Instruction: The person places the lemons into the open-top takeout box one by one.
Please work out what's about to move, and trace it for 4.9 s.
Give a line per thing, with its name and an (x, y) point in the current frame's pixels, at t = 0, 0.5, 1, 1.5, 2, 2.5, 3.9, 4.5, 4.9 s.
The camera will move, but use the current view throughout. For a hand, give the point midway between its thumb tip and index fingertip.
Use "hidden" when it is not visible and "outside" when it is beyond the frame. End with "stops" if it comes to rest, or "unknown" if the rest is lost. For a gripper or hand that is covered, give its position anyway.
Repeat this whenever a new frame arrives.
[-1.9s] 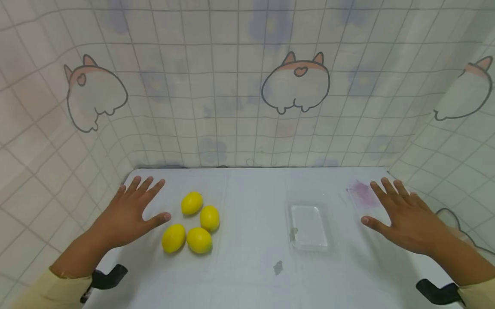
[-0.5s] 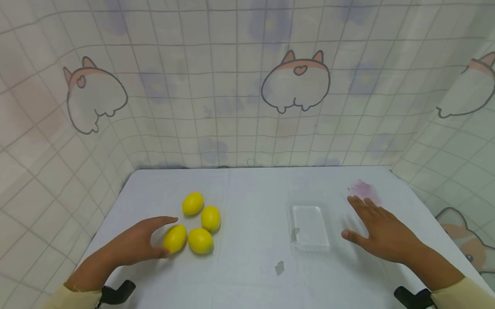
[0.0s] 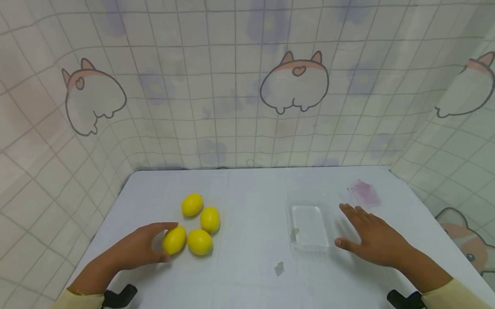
yellow lemon: (175, 239) (175, 240) (175, 240) (175, 241) (173, 231) (185, 223) (222, 215) (235, 217) (243, 218)
left hand: (178, 239) (179, 237) (181, 236) (181, 238) (178, 227) (188, 220) (224, 214) (236, 215) (245, 216)

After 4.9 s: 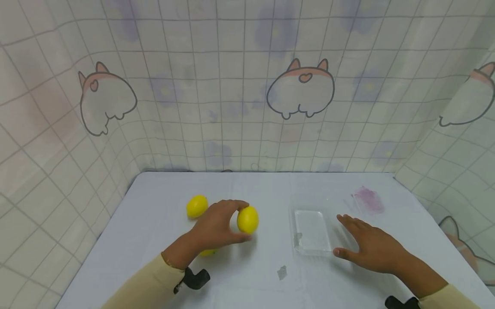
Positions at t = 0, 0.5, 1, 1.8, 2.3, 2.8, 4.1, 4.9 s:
yellow lemon: (247, 220) (256, 222) (262, 223) (274, 226) (282, 228) (290, 228) (305, 227) (313, 228)
left hand: (249, 218) (257, 219) (263, 221) (275, 223) (282, 225) (290, 225) (305, 226) (313, 226)

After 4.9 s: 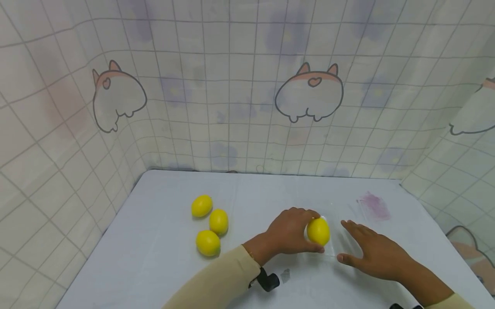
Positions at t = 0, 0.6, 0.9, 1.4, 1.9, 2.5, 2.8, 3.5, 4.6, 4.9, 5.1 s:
yellow lemon: (319, 232) (324, 233) (327, 235) (328, 241) (326, 240) (321, 240) stops
left hand: (319, 230) (324, 231) (325, 232) (326, 237) (324, 235) (317, 232) (298, 228) (263, 225) (226, 229) (219, 231) (215, 232)

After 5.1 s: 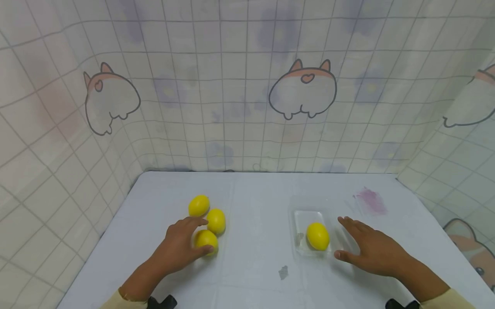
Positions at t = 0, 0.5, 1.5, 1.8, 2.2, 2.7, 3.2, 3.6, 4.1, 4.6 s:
yellow lemon: (206, 243) (205, 243) (206, 243) (205, 243) (205, 235) (218, 229) (236, 228) (244, 226) (251, 226) (258, 225)
left hand: (212, 232) (211, 236) (210, 238) (210, 238) (210, 230) (221, 226) (238, 225) (246, 223) (252, 222) (260, 222)

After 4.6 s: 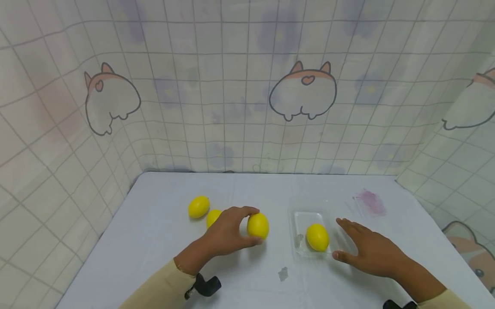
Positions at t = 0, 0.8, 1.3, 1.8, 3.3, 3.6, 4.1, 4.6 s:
yellow lemon: (258, 227) (273, 228) (283, 229) (290, 228) (308, 236) stops
left hand: (259, 223) (275, 225) (284, 225) (291, 224) (309, 231) (308, 228) (308, 229) (306, 232)

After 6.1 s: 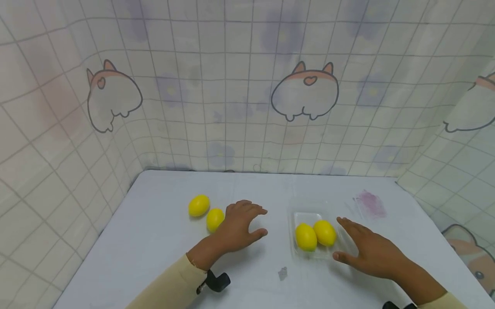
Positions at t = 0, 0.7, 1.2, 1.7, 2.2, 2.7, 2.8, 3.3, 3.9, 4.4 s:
yellow lemon: (215, 221) (215, 221) (215, 221) (217, 221) (219, 223) (224, 223) (228, 223) (243, 218) (260, 215) (274, 212)
left hand: (266, 219) (238, 218) (224, 218) (220, 218) (221, 219) (227, 219) (230, 218) (245, 215) (261, 211) (274, 208)

